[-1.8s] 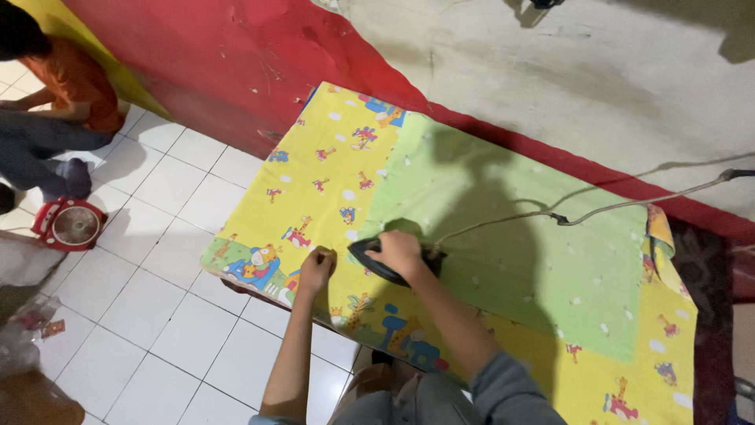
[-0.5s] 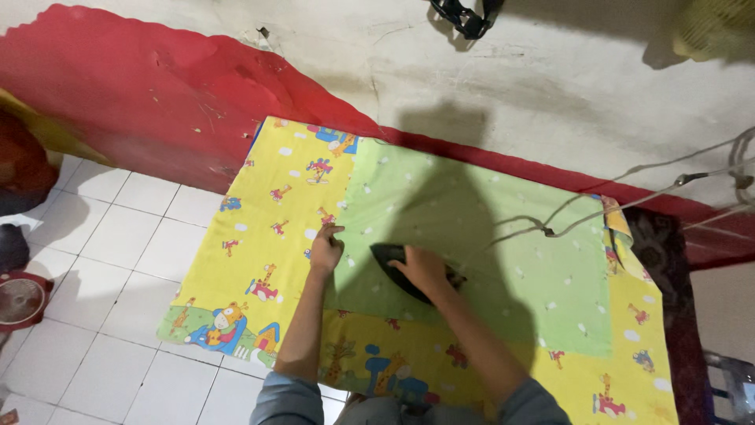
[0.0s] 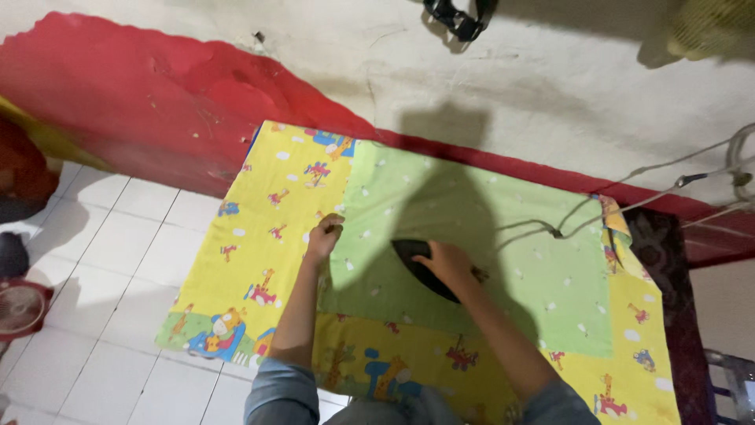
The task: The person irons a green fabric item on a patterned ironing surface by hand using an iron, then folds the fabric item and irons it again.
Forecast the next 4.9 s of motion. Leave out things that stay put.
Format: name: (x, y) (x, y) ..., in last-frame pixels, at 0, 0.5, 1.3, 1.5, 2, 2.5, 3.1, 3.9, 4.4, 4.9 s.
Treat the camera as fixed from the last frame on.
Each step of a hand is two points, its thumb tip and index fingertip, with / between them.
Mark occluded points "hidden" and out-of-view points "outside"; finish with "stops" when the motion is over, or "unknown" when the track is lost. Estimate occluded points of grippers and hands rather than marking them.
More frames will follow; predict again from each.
black clothes iron: (434, 269) (478, 268) (375, 218) (397, 223) (470, 259) (385, 242) (389, 272) (375, 255) (362, 287) (360, 287)
left hand: (340, 228)/(342, 219) (348, 208)/(349, 199) (340, 277)/(324, 272) (341, 286)/(326, 285) (337, 288)/(330, 293) (339, 299)/(334, 304) (338, 296)/(339, 302) (337, 298)/(339, 300) (317, 302)/(319, 303) (296, 301)/(287, 302)
right hand: (414, 260)/(434, 251) (464, 258)/(480, 247) (353, 214)/(367, 202) (377, 217)/(391, 203) (452, 248)/(471, 240) (359, 230)/(376, 223) (371, 275)/(383, 260) (352, 247)/(366, 236) (336, 287)/(351, 276) (334, 288)/(351, 275)

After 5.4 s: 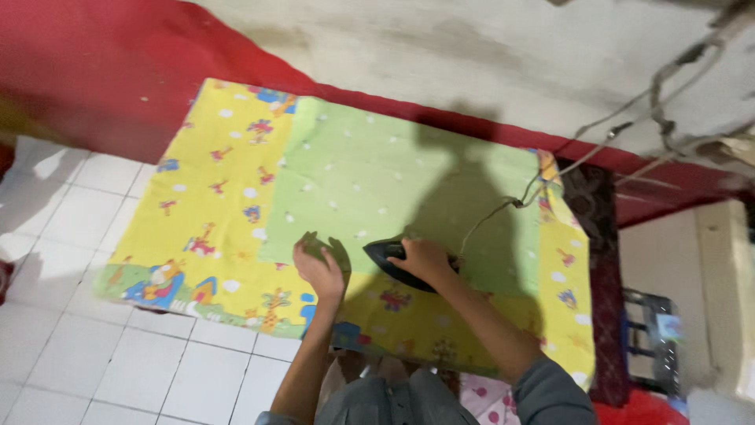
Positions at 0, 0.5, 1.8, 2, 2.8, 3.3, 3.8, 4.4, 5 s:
black clothes iron: (407, 263) (532, 293) (622, 234) (619, 239) (611, 242) stops
green floral pillowcase: (403, 196) (403, 196) (403, 196) (403, 196) (414, 208) (412, 208) (409, 212) (402, 258) (403, 225)
left hand: (324, 249)/(302, 240) (427, 265)/(411, 242) (457, 272)/(439, 246) (458, 273)/(439, 247) (307, 254)/(275, 263) (270, 227)/(276, 231) (271, 229)/(276, 225) (230, 271)/(234, 261) (255, 204)/(262, 209)
right hand: (390, 261)/(413, 255) (521, 279)/(543, 274) (630, 249)/(616, 242) (626, 254)/(612, 245) (532, 276)/(547, 286) (541, 283)/(553, 279) (548, 291)/(546, 289) (588, 349)/(582, 327) (569, 277)/(564, 276)

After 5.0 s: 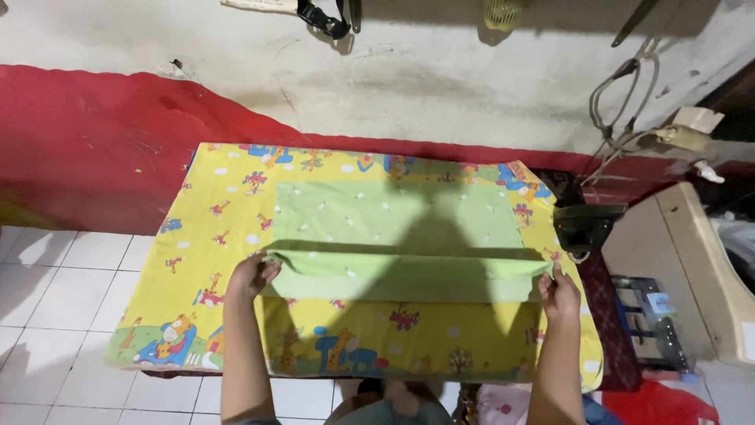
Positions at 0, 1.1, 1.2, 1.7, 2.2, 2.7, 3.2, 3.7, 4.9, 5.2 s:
green floral pillowcase: (401, 241) (399, 222) (398, 222) (398, 223) (411, 250) (411, 255) stops
left hand: (263, 248)/(269, 251) (281, 222)/(264, 217) (272, 245)/(254, 241) (276, 257)/(262, 253) (285, 290)/(272, 290) (282, 297)/(269, 295) (283, 267)/(270, 268) (295, 221)/(279, 219) (306, 221)/(303, 208) (292, 217)/(294, 214)
right hand: (557, 261)/(553, 261) (520, 204)/(520, 208) (531, 229)/(534, 235) (516, 253)/(524, 259) (538, 291)/(549, 282) (539, 295)/(547, 293) (512, 258)/(520, 254) (504, 219)/(504, 212) (508, 223)/(508, 208) (514, 219)/(512, 210)

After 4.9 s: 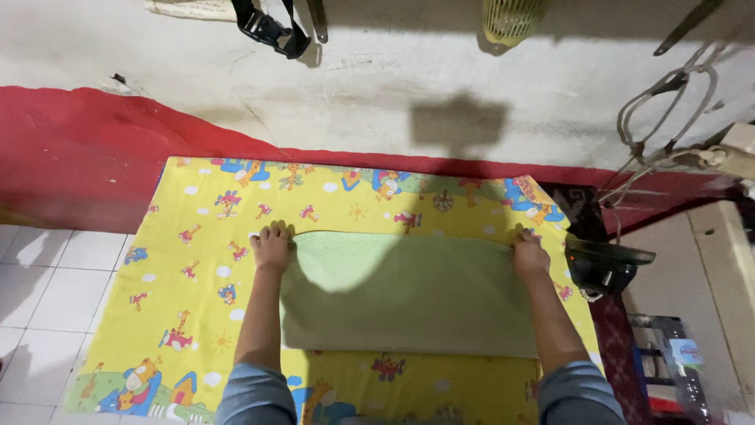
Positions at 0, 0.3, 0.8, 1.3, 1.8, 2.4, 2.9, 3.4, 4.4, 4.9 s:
green floral pillowcase: (405, 293) (402, 289) (405, 217) (401, 239) (403, 257) (403, 257) (403, 265) (404, 266) (404, 258) (399, 262)
left hand: (287, 245)/(285, 230) (271, 242)/(275, 238) (245, 190)/(241, 184) (247, 267)/(247, 260) (254, 298)/(249, 303) (260, 294)/(251, 299) (254, 300)/(253, 301) (252, 310)/(253, 312) (238, 277)/(249, 274) (246, 294)/(247, 294)
right hand: (513, 251)/(514, 234) (520, 248)/(518, 238) (575, 215)/(578, 211) (552, 282)/(554, 279) (535, 314)/(549, 313) (541, 307)/(552, 314) (539, 312)/(549, 317) (547, 312)/(558, 321) (565, 269)/(555, 267) (545, 298)/(545, 303)

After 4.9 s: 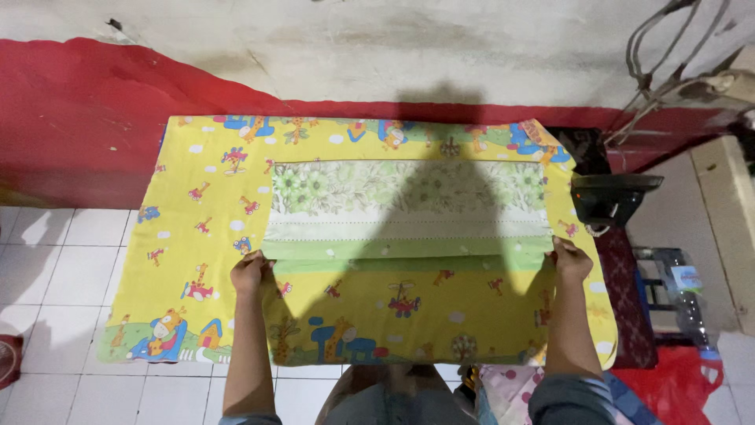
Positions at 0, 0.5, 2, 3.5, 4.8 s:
black clothes iron: (611, 198) (611, 198) (607, 196) (518, 210) (410, 193)
left hand: (260, 250)/(262, 251) (261, 257)/(256, 263) (436, 244)/(419, 224) (381, 263)/(371, 248) (379, 251)/(369, 226)
right hand: (555, 237)/(555, 242) (552, 255)/(556, 263) (595, 210)/(613, 212) (534, 203)/(533, 211) (406, 165)/(418, 169)

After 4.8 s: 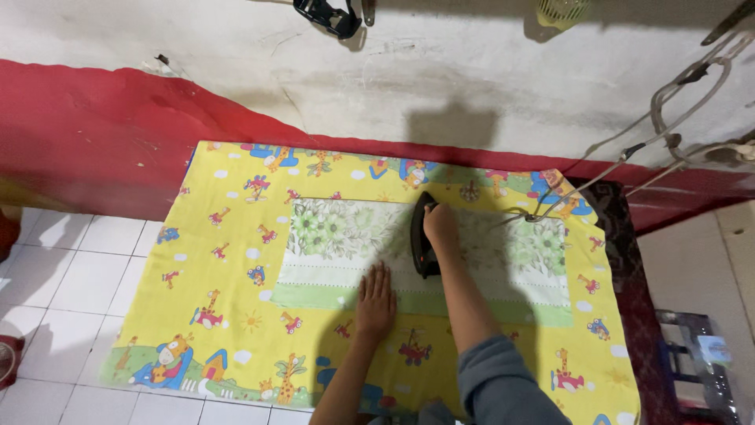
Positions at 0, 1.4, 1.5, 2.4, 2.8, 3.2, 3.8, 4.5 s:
black clothes iron: (427, 234) (459, 282) (467, 299) (470, 241) (506, 298) (512, 277) (504, 241) (532, 261)
left hand: (392, 293)/(384, 267) (396, 290)/(386, 264) (396, 291)/(385, 264) (421, 289)/(403, 266) (460, 296)/(442, 272) (472, 296)/(452, 274) (475, 297)/(460, 273) (510, 295)/(504, 269)
right hand: (425, 206)/(437, 211) (457, 256)/(471, 266) (465, 273)/(484, 274) (466, 212)/(475, 215) (499, 275)/(514, 273) (505, 254)/(522, 251) (500, 215)/(513, 213) (531, 238)/(546, 241)

